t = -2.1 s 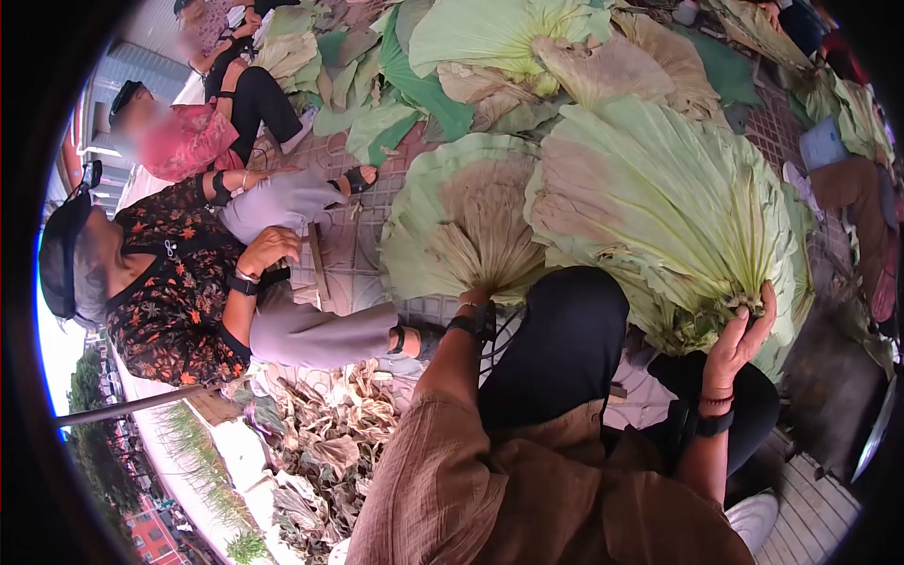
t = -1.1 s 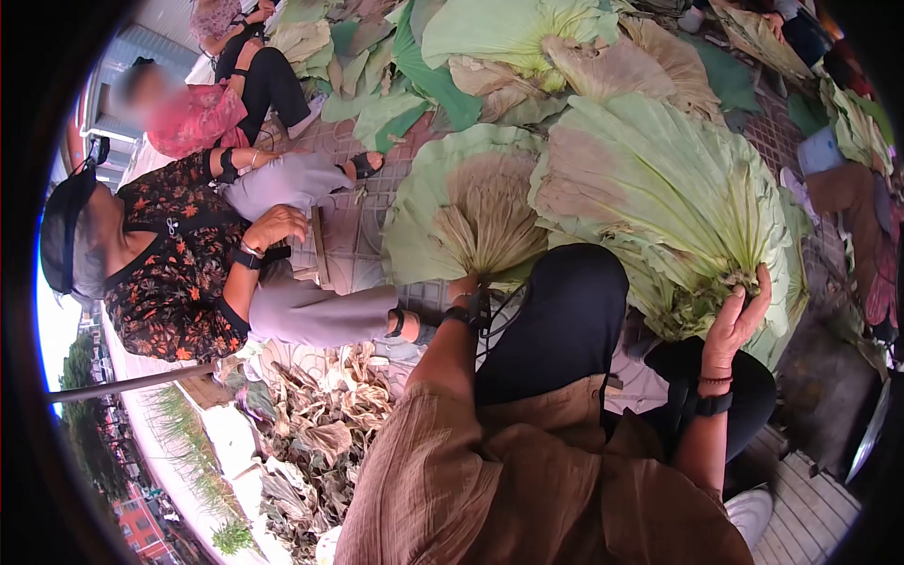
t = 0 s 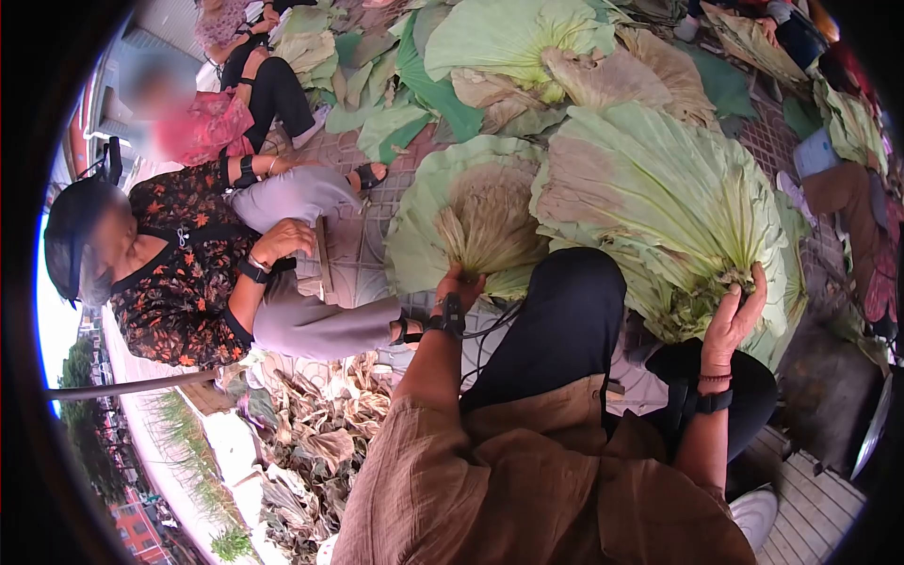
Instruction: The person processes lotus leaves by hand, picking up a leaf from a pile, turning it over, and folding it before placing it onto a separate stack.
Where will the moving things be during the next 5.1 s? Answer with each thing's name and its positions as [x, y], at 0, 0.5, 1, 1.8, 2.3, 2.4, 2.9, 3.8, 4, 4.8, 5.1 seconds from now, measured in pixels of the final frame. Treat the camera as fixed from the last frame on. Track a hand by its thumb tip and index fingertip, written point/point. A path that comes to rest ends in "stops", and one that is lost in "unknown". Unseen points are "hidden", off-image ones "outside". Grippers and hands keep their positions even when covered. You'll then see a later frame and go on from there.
stack of green lotus leaves: [661, 215] [668, 217] [704, 238] [719, 231] [728, 227] [728, 229] [682, 233] [653, 220] [663, 221] [704, 218] [720, 218]
tan lotus leaf with green edge: [473, 219] [473, 223] [466, 220] [460, 219] [516, 36] [560, 57] [601, 81] [601, 81] [601, 81] [601, 81] hidden
pale brown lotus leaf: hidden hidden hidden hidden hidden hidden [484, 224] [492, 226] [498, 219] [548, 19] [562, 56]
left hand: [455, 263]/[464, 259] [467, 286]/[454, 283] [481, 293]/[462, 292] [433, 234]/[423, 237] [559, 59]/[541, 59] [548, 99]/[532, 98] [468, 310]/[460, 296] [496, 292]/[485, 288] [498, 279]/[500, 280] [562, 82]/[539, 80] [495, 221]/[487, 210]
right hand: [736, 287]/[757, 266] [740, 297]/[760, 276] [739, 312]/[762, 291] unknown

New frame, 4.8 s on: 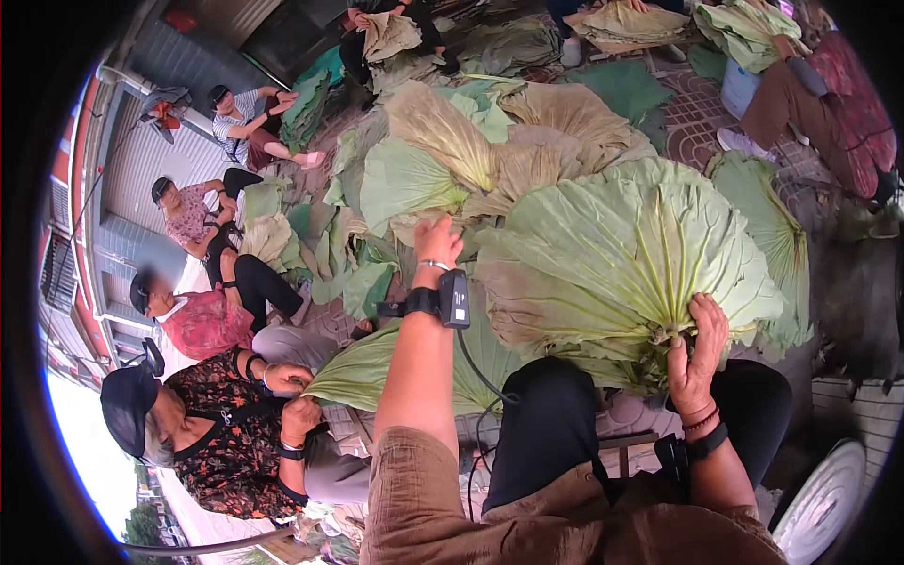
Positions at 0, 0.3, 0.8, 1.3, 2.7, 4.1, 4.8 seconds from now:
stack of green lotus leaves: [605, 284] [618, 275] [565, 310] [554, 312] [581, 321] [568, 321] [548, 323]
pale brown lotus leaf: [441, 137] [469, 164] stops
light green lotus leaf: [473, 346] [473, 346] [432, 367] [431, 367] [383, 385] [402, 229] [402, 229]
left hand: [446, 216]/[433, 221] [461, 353]/[453, 345] [497, 416]/[493, 410] [497, 413]/[490, 408] [424, 381]/[420, 367] [483, 425]/[481, 425] [494, 412]/[492, 407]

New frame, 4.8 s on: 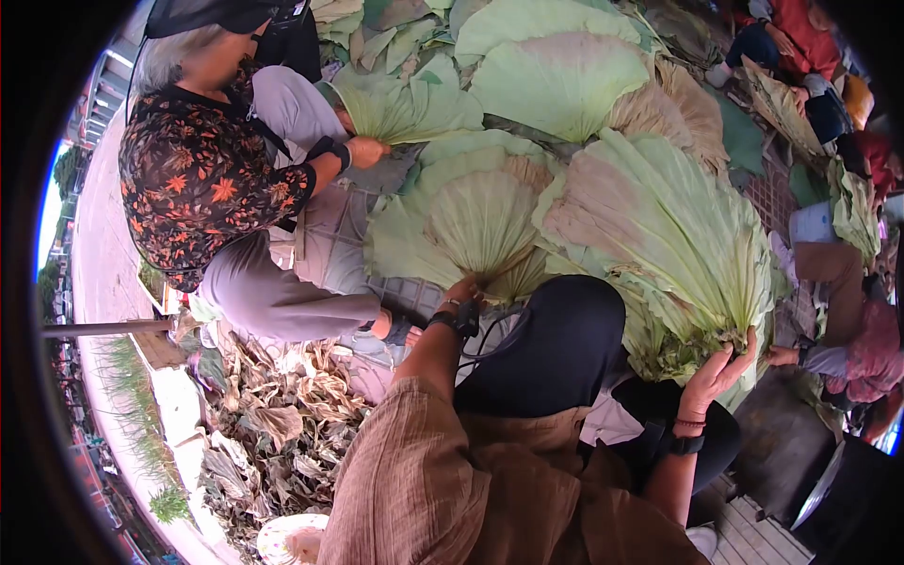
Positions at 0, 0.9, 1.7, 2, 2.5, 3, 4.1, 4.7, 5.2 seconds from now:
stack of green lotus leaves: [658, 247] [691, 253] [708, 266] [674, 251] [653, 250] [658, 243] [690, 261] [711, 257] [711, 259]
small pale lotus leaf: [480, 226] [486, 151] [605, 111] [605, 111] [605, 111] [605, 111] [605, 111] [605, 111] hidden
large green lotus leaf with tan patch: hidden [540, 214] [540, 214] [488, 222] [464, 246] [476, 245] [462, 103] outside [577, 93]
left hand: [485, 295]/[483, 290] [500, 149]/[491, 145] [471, 271]/[463, 261] [479, 313]/[474, 305] [495, 294]/[493, 297] [486, 283]/[495, 291] [516, 186]/[510, 174] [633, 28]/[622, 28] [543, 191]/[532, 189]

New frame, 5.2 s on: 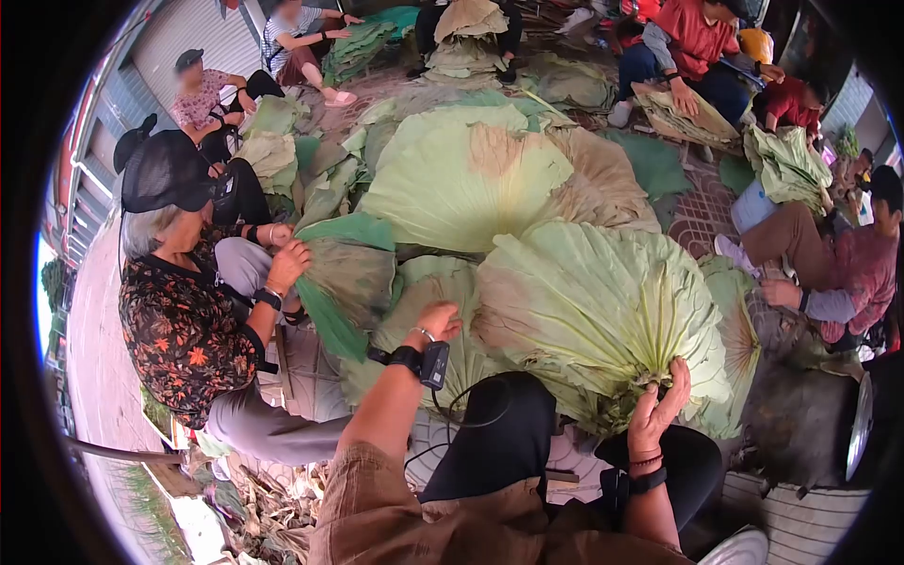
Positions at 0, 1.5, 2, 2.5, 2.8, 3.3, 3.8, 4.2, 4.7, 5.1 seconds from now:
stack of green lotus leaves: [605, 318] [559, 324] [573, 324] [609, 321] [632, 305] [636, 313] [575, 325] [562, 318] [560, 319] [567, 322]
yellow-green lotus leaf: [431, 318] [418, 346] [412, 328] [418, 135] [458, 104] [515, 176] stops
green lotus leaf with brown center: hidden hidden hidden [453, 320] [453, 320] [453, 320] [422, 328] [426, 327] [423, 326] [415, 318]
left hand: [456, 304]/[451, 302] [448, 388]/[461, 393] [413, 339]/[422, 335] [411, 195]/[422, 188] [473, 131]/[487, 135] [429, 323]/[426, 318] [447, 403]/[444, 399] [443, 395]/[439, 387] [422, 370]/[425, 366] [383, 336]/[385, 330]

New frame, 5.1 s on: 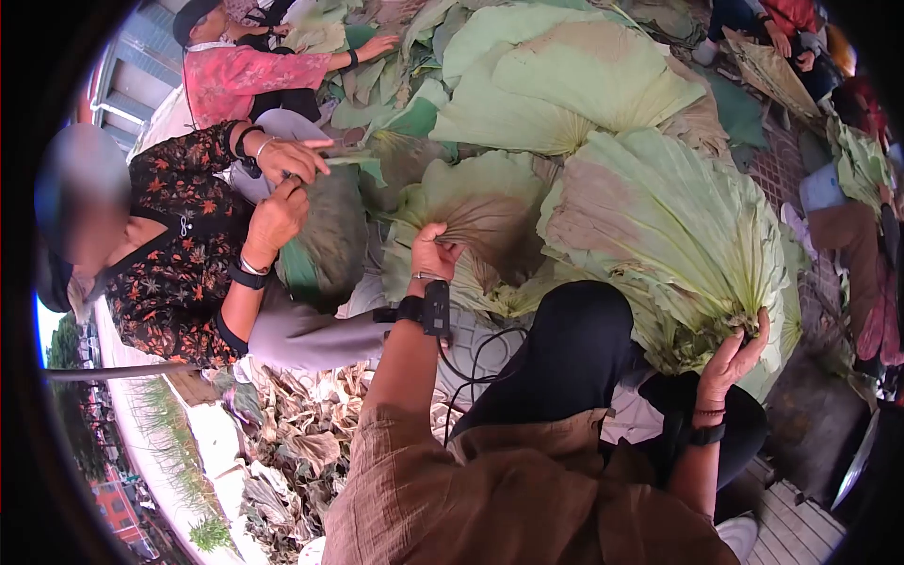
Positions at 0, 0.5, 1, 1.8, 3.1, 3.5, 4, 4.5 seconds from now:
stack of green lotus leaves: [664, 243] [690, 240] [724, 251] hidden [685, 245] [649, 245] [644, 241] [652, 247]
green lotus leaf with brown center: [477, 209] [501, 21] [523, 55] stops
withered brown lotus leaf: hidden hidden [381, 173] [381, 173] [381, 173] [403, 267] [409, 255] [431, 257]
left hand: [442, 225]/[443, 219] outside/[467, 2] [485, 272]/[477, 262] [494, 283]/[506, 282] [500, 282]/[501, 275] [491, 308]/[488, 302] [478, 286]/[464, 296] [466, 268]/[463, 271]

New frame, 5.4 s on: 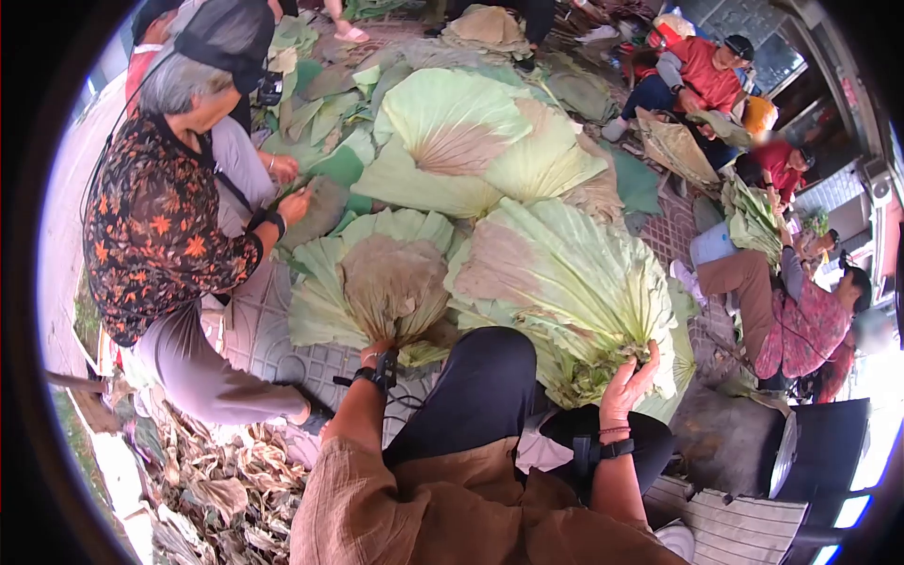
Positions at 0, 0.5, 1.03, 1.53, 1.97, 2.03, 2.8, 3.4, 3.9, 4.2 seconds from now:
stack of green lotus leaves: [562, 294] [585, 297] [601, 302] [611, 301] [587, 297] [578, 300] [552, 290] [555, 291] [576, 295] [596, 294]
withered brown lotus leaf: [393, 285] [393, 287] [409, 258] [548, 109] [558, 157] stops
dry brown lotus leaf: hidden hidden hidden hidden [394, 284] [391, 288] [393, 288] [394, 282] [391, 265] [479, 102]
left hand: [397, 352]/[393, 351] [371, 323]/[366, 328] [412, 245]/[400, 246] [498, 150]/[493, 148] [378, 325]/[370, 326] [369, 345]/[360, 345] [374, 342]/[369, 343] [373, 328]/[375, 327] [367, 276]/[361, 266] [448, 101]/[447, 92]

